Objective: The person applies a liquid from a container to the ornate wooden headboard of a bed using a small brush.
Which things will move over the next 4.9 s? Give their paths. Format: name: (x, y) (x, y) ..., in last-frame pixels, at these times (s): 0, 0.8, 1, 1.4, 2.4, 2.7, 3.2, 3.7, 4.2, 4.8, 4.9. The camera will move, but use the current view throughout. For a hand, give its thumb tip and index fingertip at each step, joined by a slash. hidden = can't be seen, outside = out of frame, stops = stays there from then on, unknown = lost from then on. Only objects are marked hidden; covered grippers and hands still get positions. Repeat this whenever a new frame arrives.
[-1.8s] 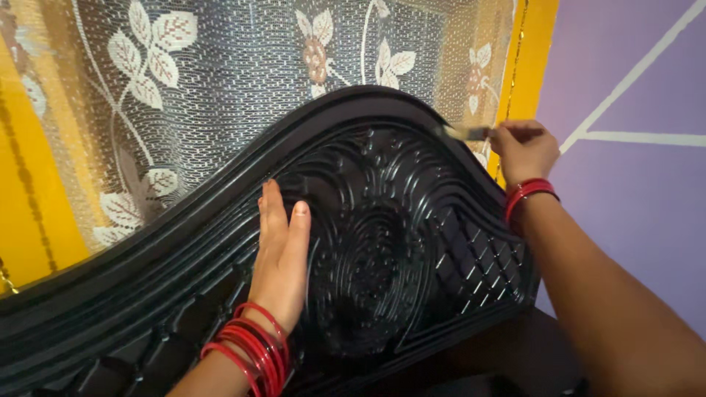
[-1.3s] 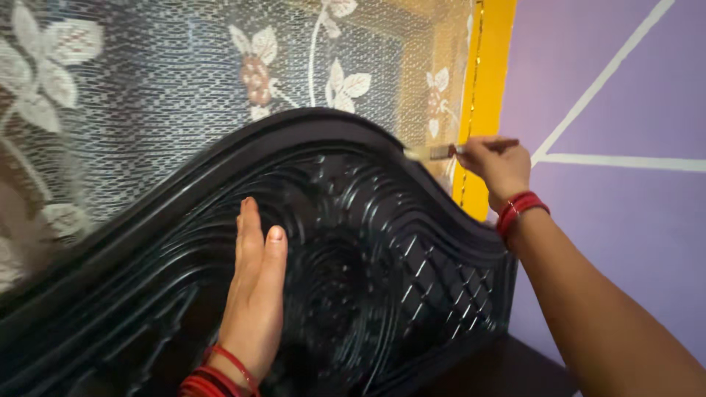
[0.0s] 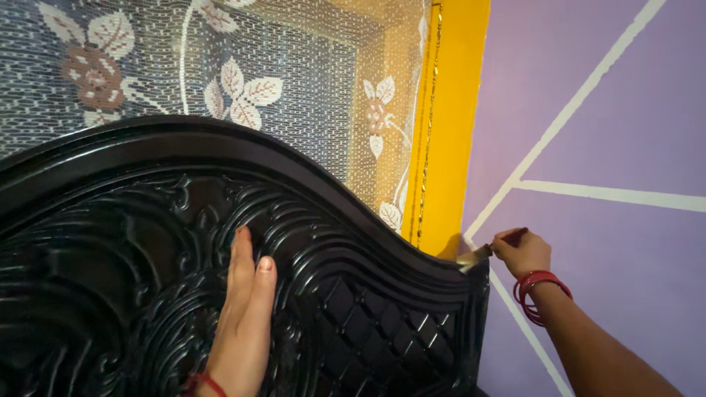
small paintbrush with dark red handle: (491, 249) (487, 244) (475, 231) (492, 255) (469, 281) (477, 285) (377, 268) (333, 267) (354, 270) (281, 244) (307, 244)
left hand: (261, 257)/(239, 230) (281, 270)/(261, 243) (283, 274)/(263, 246) (280, 288)/(262, 263) (262, 296)/(246, 267) (254, 298)/(240, 266) (238, 307)/(225, 274) (206, 319)/(192, 277) (173, 339)/(169, 289) (80, 361)/(88, 305) (63, 365)/(74, 307)
right hand: (492, 238)/(495, 242) (490, 233)/(496, 233) (477, 227)/(478, 228) (497, 254)/(500, 253) (481, 296)/(483, 287) (482, 293)/(484, 285) (392, 289)/(394, 272) (346, 292)/(347, 275) (366, 282)/(369, 265) (292, 269)/(297, 246) (308, 259)/(315, 239)

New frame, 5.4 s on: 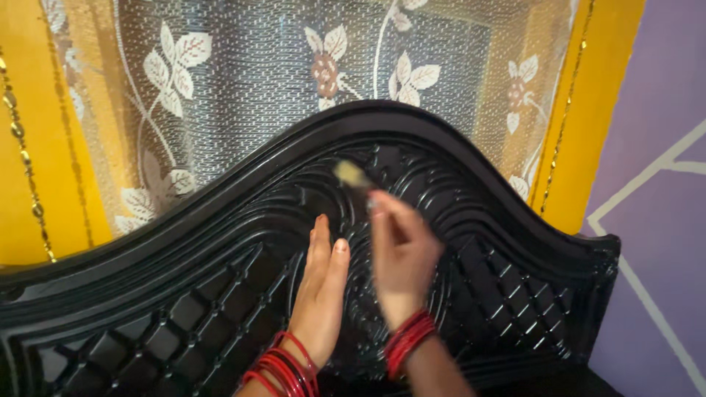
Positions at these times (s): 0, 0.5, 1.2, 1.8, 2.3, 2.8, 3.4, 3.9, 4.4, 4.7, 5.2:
small paintbrush with dark red handle: (370, 194) (303, 205) (226, 246) (262, 255) (165, 313) (134, 330) (96, 351) (133, 336) outside (112, 348) outside
left hand: (339, 246)/(319, 221) (292, 258)/(278, 230) (223, 289)/(213, 260) (161, 313)/(154, 280) (144, 352)/(134, 318) (45, 328)/(16, 304) outside outside outside outside outside
right hand: (379, 209)/(378, 194) (316, 235)/(311, 216) (242, 283)/(234, 258) (269, 283)/(271, 262) (178, 341)/(180, 319) outside/(67, 386) (89, 387)/(103, 355) (136, 361)/(144, 335) outside (109, 380)/(120, 348) outside

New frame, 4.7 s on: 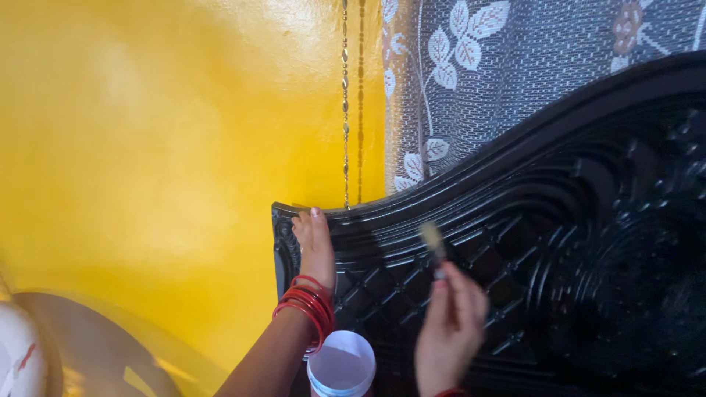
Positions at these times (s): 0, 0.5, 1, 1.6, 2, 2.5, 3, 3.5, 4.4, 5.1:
small paintbrush with dark red handle: (440, 262) (325, 262) (392, 272) (337, 341) (329, 358) (321, 353) (373, 293) (514, 261) (674, 264) (684, 264)
left hand: (316, 215)/(304, 213) (290, 216)/(280, 216) (280, 227)/(272, 227) (283, 235)/(275, 233) (283, 240)/(276, 239) (284, 243)/(277, 242) (292, 236)/(285, 234) (340, 233)/(324, 227) unknown
right hand: (439, 287)/(446, 265) (323, 286)/(326, 262) (389, 294)/(393, 273) (336, 336)/(334, 332) (321, 365)/(325, 360) (320, 361)/(321, 358) (378, 297)/(376, 285) (524, 294)/(526, 277) (680, 294)/(683, 273) (705, 290)/(705, 269)

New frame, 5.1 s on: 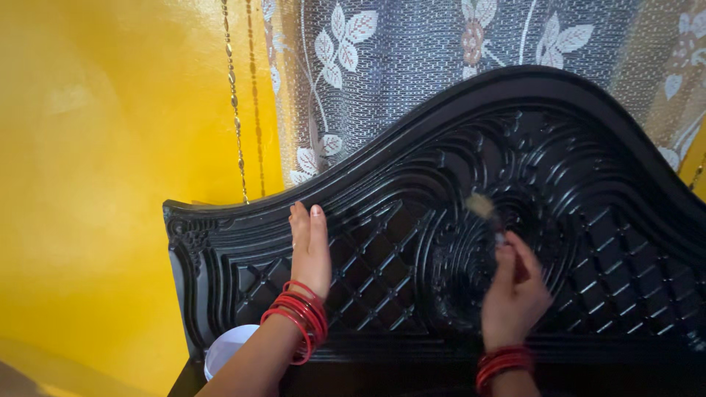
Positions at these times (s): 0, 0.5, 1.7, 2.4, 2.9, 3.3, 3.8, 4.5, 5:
small paintbrush with dark red handle: (498, 230) (408, 235) (487, 199) (336, 223) (493, 191) (544, 218) (393, 201) (569, 202) (525, 174)
left hand: (314, 210)/(297, 203) (325, 210)/(307, 202) (294, 215)/(281, 207) (257, 223)/(247, 214) (285, 220)/(274, 211) (296, 222)/(285, 214) (296, 223)/(287, 215) (358, 211)/(337, 201) (415, 202)/(385, 190)
right hand: (508, 249)/(510, 233) (420, 260)/(420, 241) (488, 218)/(493, 201) (342, 240)/(341, 222) (503, 203)/(504, 193) (561, 229)/(565, 219) (398, 217)/(400, 202) (595, 212)/(592, 203) (537, 198)/(535, 180)

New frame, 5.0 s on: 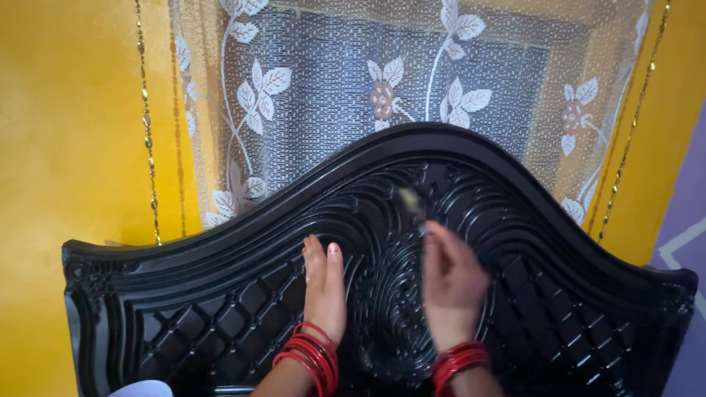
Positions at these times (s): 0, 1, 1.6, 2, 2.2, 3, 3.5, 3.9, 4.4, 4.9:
small paintbrush with dark red handle: (422, 222) (432, 180) (537, 183) (424, 178) (438, 167) (586, 194) (633, 222) (674, 264) outside (688, 268)
left hand: (332, 248)/(309, 236) (394, 233)/(368, 221) (402, 235)/(375, 222) (400, 237)/(375, 223) (400, 235)/(374, 221) (448, 198)/(416, 186) (486, 183)/(452, 172) (507, 194)/(472, 184) (522, 211)/(486, 195) (526, 217)/(490, 204)
right hand: (432, 242)/(432, 227) (442, 191)/(441, 177) (556, 188)/(553, 179) (441, 182)/(440, 171) (452, 172)/(451, 162) (612, 199)/(607, 195) (665, 230)/(660, 227) (704, 272)/(699, 269) outside outside/(705, 266)

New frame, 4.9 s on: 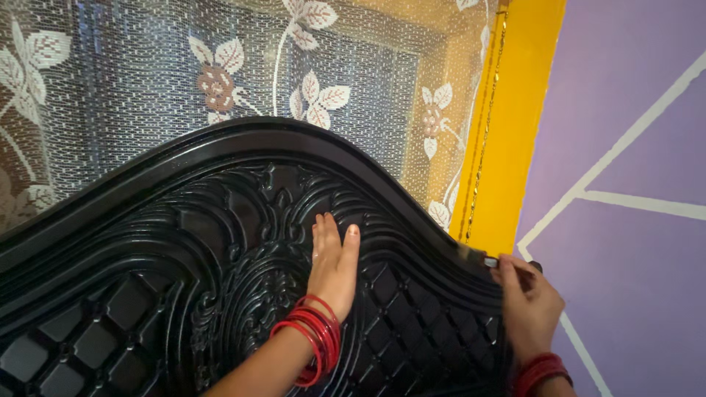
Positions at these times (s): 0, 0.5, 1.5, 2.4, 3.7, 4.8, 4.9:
small paintbrush with dark red handle: (493, 262) (506, 261) (520, 258) (545, 260) (555, 250) (447, 170) (443, 189)
left hand: (351, 228)/(325, 215) (355, 225)/(328, 211) (367, 228)/(335, 218) (371, 236)/(339, 216) (376, 237)/(344, 213) (374, 246)/(338, 217) (374, 246)/(338, 217)
right hand: (506, 263)/(504, 258) (527, 261)/(523, 263) (539, 252)/(539, 256) (562, 254)/(562, 260) (561, 246)/(565, 246) (477, 171)/(468, 171) (472, 194)/(463, 192)

